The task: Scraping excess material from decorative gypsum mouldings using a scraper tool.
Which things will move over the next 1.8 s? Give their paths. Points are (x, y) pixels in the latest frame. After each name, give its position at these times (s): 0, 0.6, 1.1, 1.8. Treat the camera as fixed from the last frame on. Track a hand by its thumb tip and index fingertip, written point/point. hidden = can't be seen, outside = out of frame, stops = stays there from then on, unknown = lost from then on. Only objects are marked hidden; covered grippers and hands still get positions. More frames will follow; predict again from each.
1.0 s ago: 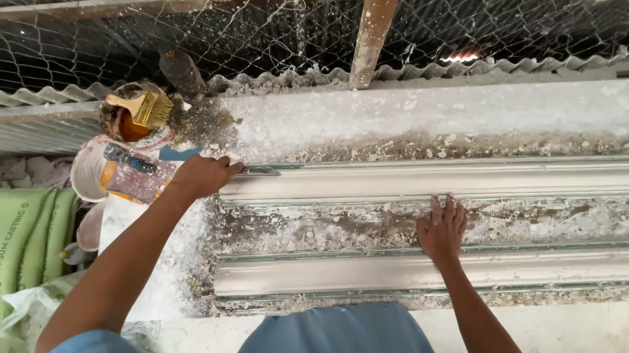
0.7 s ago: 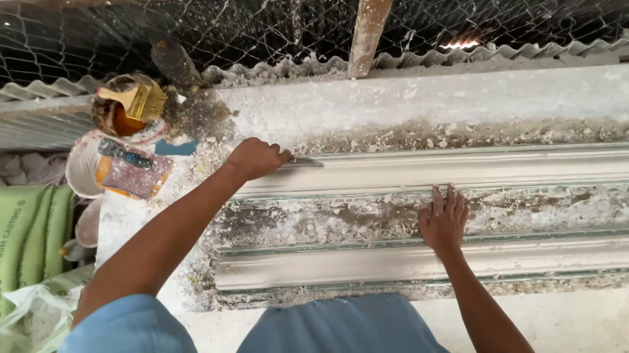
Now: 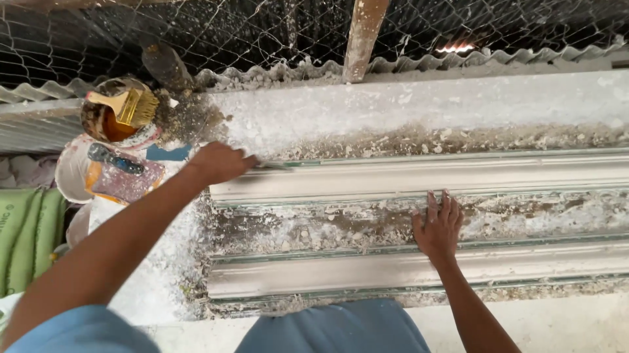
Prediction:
metal scraper blade: (272, 166) (252, 163) (304, 165) (289, 168)
left hand: (240, 169)/(251, 162) (224, 162)/(232, 157) (278, 162)/(286, 160) (256, 166)/(269, 162)

